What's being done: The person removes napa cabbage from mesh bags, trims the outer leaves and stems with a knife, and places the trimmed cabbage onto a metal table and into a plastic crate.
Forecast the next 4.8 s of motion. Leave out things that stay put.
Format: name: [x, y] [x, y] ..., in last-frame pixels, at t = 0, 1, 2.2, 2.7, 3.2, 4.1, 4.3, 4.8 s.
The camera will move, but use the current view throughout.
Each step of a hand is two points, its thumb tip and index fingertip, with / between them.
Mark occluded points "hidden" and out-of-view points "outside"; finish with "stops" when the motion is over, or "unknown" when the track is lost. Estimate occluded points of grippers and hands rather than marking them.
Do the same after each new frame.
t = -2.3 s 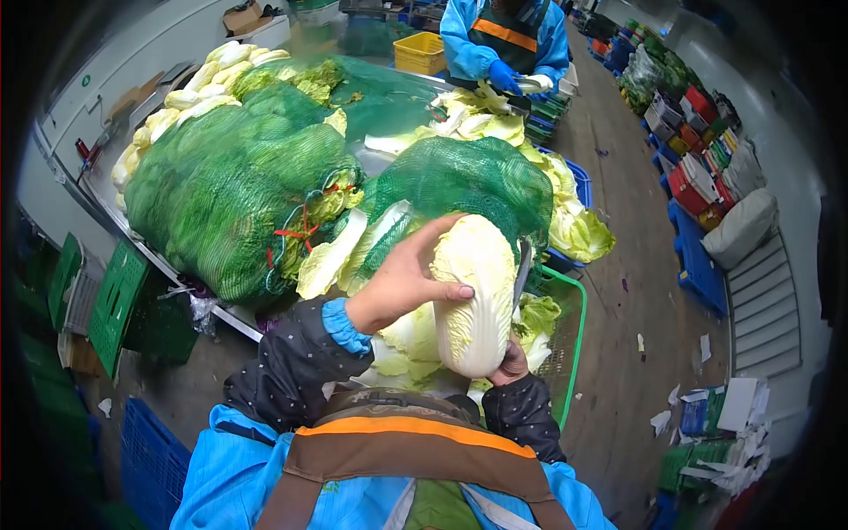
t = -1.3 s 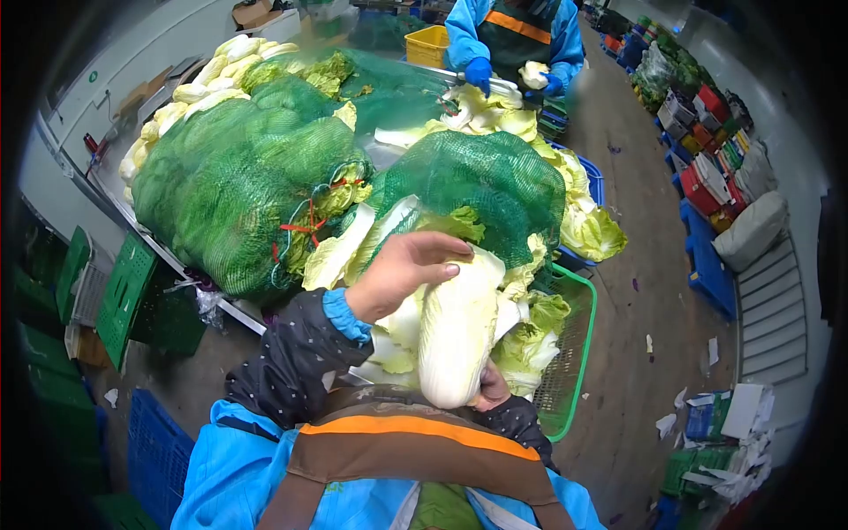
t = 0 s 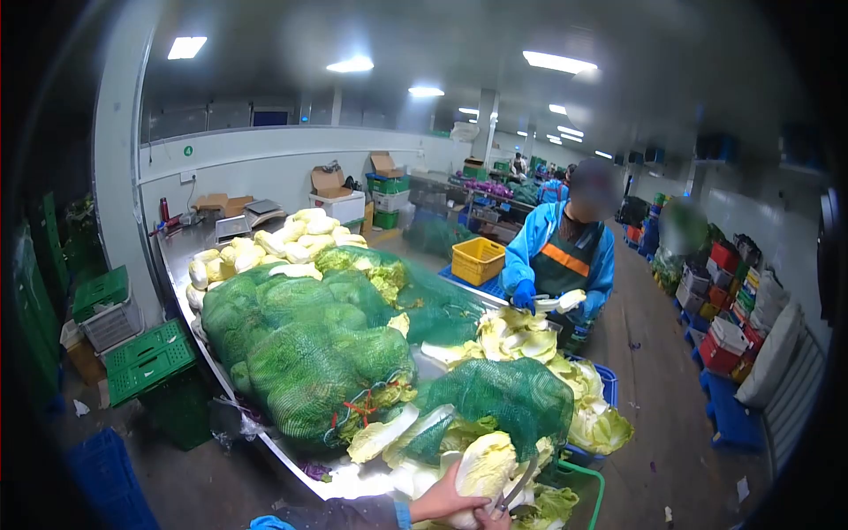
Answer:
pale trimmed napa cabbage: [484, 474] [293, 390] [286, 403] [187, 283] [239, 255] hidden hidden hidden
knife with wooden handle: [517, 488] [330, 390] hidden hidden [425, 444] [403, 470] [421, 479] hidden
bunch of loose cabbage leaves: [431, 480] [431, 480] [431, 480] [431, 480] [431, 480] [431, 480] [472, 491] outside
left hand: [479, 487]/[462, 452] [274, 407]/[306, 391] [261, 385]/[307, 407] [178, 271]/[193, 276] [219, 257]/[226, 259] [344, 413]/[356, 382] [383, 461]/[386, 414] [393, 501]/[411, 494]
right hand: [474, 512]/[485, 498] [306, 420]/[323, 397] [440, 410]/[457, 403] [405, 436]/[412, 435] [392, 458]/[406, 457] [391, 468]/[388, 456] [405, 487]/[413, 475] [579, 497]/[577, 502]

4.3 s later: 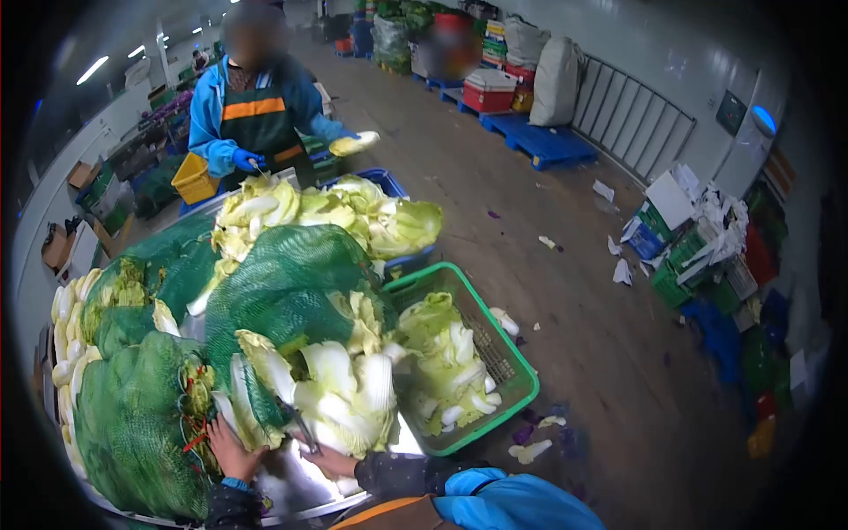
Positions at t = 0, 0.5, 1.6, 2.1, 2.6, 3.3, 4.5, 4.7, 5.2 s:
knife with wooden handle: [302, 431] hidden [414, 355] [345, 313] [372, 363] [347, 367] [360, 357] [376, 367] [374, 391]
opened green mesh bag: [292, 291] [292, 291] [292, 314] [278, 357] [307, 347] [309, 345] [305, 345] [325, 352] [316, 362]
bunch of loose cabbage leaves: [344, 397] [432, 380] [432, 380] [432, 380] [432, 380] [432, 380] hidden hidden hidden
left hand: [263, 452]/[215, 417] [306, 480]/[306, 461] [239, 353]/[206, 346] [160, 385]/[166, 383] [275, 431]/[272, 426] [273, 456]/[230, 427] [255, 423]/[242, 430] [219, 325]/[199, 271] [87, 319]/[82, 303]
right hand: [302, 453]/[295, 433] [442, 311]/[447, 315] [397, 363]/[399, 346] [327, 330]/[326, 315] [358, 365]/[358, 355] [340, 395]/[344, 397] [357, 381]/[359, 385] [368, 379]/[368, 379] [365, 381]/[365, 382]

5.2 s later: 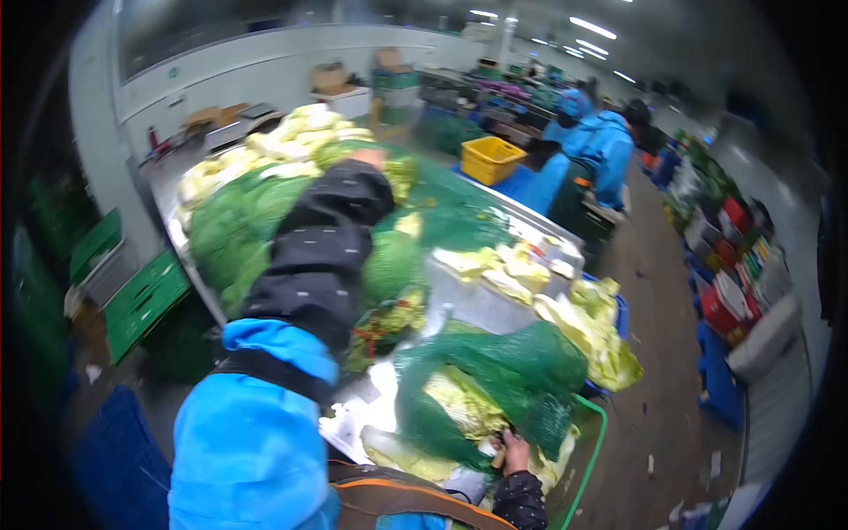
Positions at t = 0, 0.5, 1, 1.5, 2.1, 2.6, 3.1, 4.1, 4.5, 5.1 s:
leafy napa cabbage: [465, 403] [465, 403] [465, 403] [473, 417] [445, 408] [462, 431] [407, 442] [372, 440] [369, 434] [371, 424]
knife with wooden handle: [504, 444] [505, 442] [504, 444] [505, 443] [520, 412] [506, 410] [483, 405] [473, 425] [445, 436] [437, 431]
opened green mesh bag: [493, 387] [496, 382] [490, 382] [500, 378] [503, 374] [516, 378] stops
left hand: [389, 169]/[394, 155] [367, 195]/[378, 150] [335, 192]/[329, 141] [467, 417]/[488, 406] [408, 403]/[424, 388] [451, 398]/[448, 374] [422, 405]/[430, 383] [330, 426]/[339, 422] [344, 417]/[352, 409] [339, 416]/[344, 408]
right hand: [508, 433]/[505, 433] [506, 431]/[502, 432] [510, 432]/[506, 434] [502, 437]/[501, 435] [503, 418]/[500, 420] [544, 426]/[525, 413] [431, 431]/[432, 414] [457, 444]/[458, 449] [426, 457]/[428, 449] [417, 457]/[422, 448]

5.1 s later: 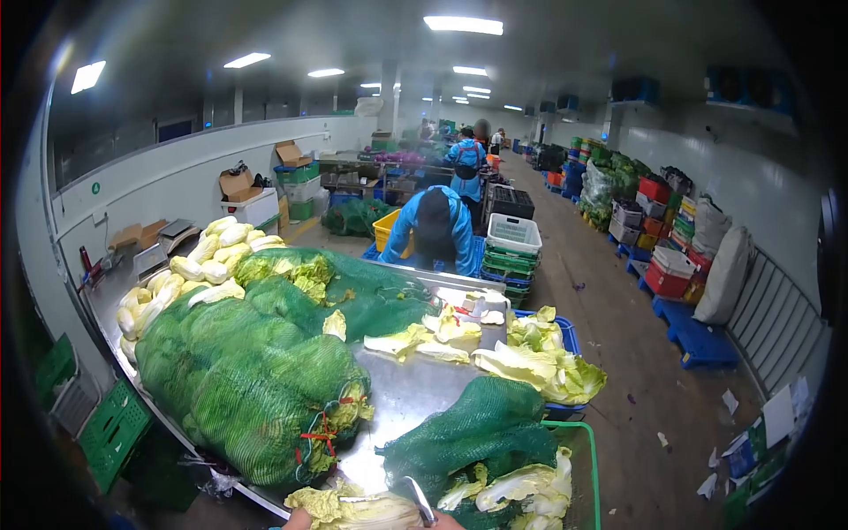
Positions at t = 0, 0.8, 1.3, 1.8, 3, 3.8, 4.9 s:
leafy napa cabbage: [358, 511] [357, 514] [353, 504] [390, 483] [422, 507] [437, 496] [432, 493]
knife with wooden handle: [420, 501] [422, 505] [420, 500] hidden [508, 494] [486, 510] [481, 495]
left hand: [323, 512]/[326, 503] [328, 511]/[331, 503] [339, 506]/[343, 498] [388, 497]/[392, 491] outside/[422, 490] [426, 513]/[427, 473] [401, 510]/[406, 470]
right hand: [410, 528]/[413, 519] outside/[412, 523] outside/[420, 528] [467, 481]/[472, 469] [508, 477]/[517, 476] [482, 517]/[486, 506] [485, 512]/[488, 510]

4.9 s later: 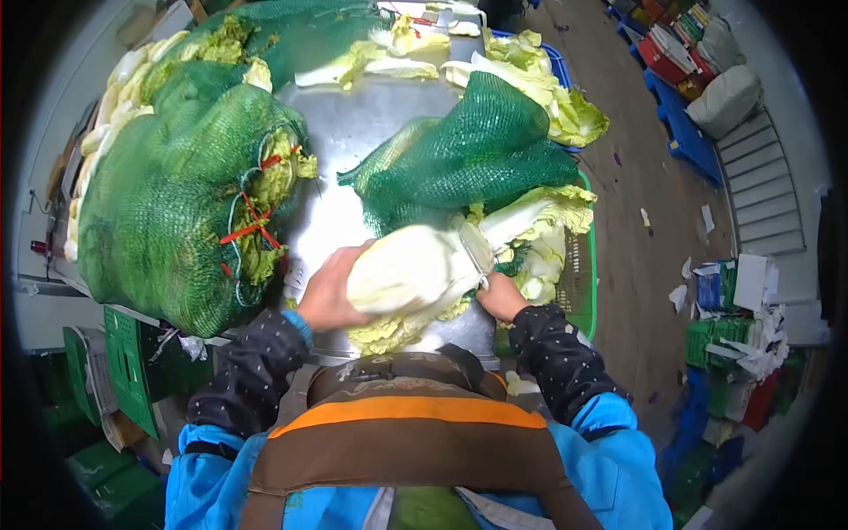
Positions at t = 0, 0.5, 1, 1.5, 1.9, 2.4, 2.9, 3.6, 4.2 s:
leafy napa cabbage: [411, 276] [387, 303] [408, 314] [379, 287] [368, 275] [330, 253] [181, 88] [319, 324] [375, 343]
knife with wooden handle: [474, 262] [452, 246] [451, 255] [420, 203] [397, 199] [392, 217] [521, 202] [516, 241] [394, 333]
left hand: [375, 309]/[369, 246] [371, 340]/[347, 271] [369, 291]/[372, 269] [376, 249]/[383, 246] [390, 287]/[346, 238] [345, 289]/[303, 230] [184, 119]/[162, 58] [320, 378]/[316, 266] [373, 391]/[348, 308]
right hand: [482, 289]/[484, 285] [419, 287]/[425, 265] [433, 266]/[451, 249] [402, 207]/[423, 196] [381, 236]/[387, 225] [363, 213]/[356, 200] [449, 274]/[477, 214] [505, 267]/[506, 244] [443, 343]/[447, 338]

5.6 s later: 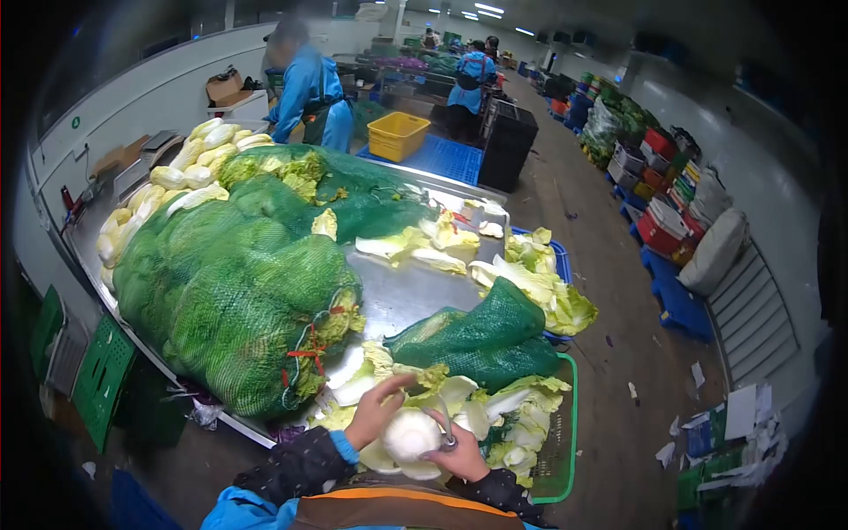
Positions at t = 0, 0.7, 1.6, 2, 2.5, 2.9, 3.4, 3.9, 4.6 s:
leafy napa cabbage: [411, 435] [378, 442] [357, 333] [436, 349] [438, 368] [435, 376] [425, 396] [418, 414] [469, 383]
knife with wooden handle: [447, 431] [441, 405] [508, 385] [481, 359] [469, 385] [466, 394] [461, 405] [463, 414] [464, 453]
left hand: [404, 396]/[410, 377] [376, 464]/[360, 427] [361, 344]/[361, 326] [417, 380]/[396, 338] [423, 392]/[411, 369] [433, 412]/[411, 376] [394, 384]/[387, 364] [406, 369]/[400, 343] [391, 422]/[383, 400]
right hand: [419, 456]/[428, 413] [417, 406]/[435, 395] [448, 413]/[457, 410] [440, 393]/[449, 356] [446, 410]/[439, 386] [436, 425]/[434, 398] [433, 440]/[430, 410] [434, 456]/[436, 413] [489, 413]/[464, 398]

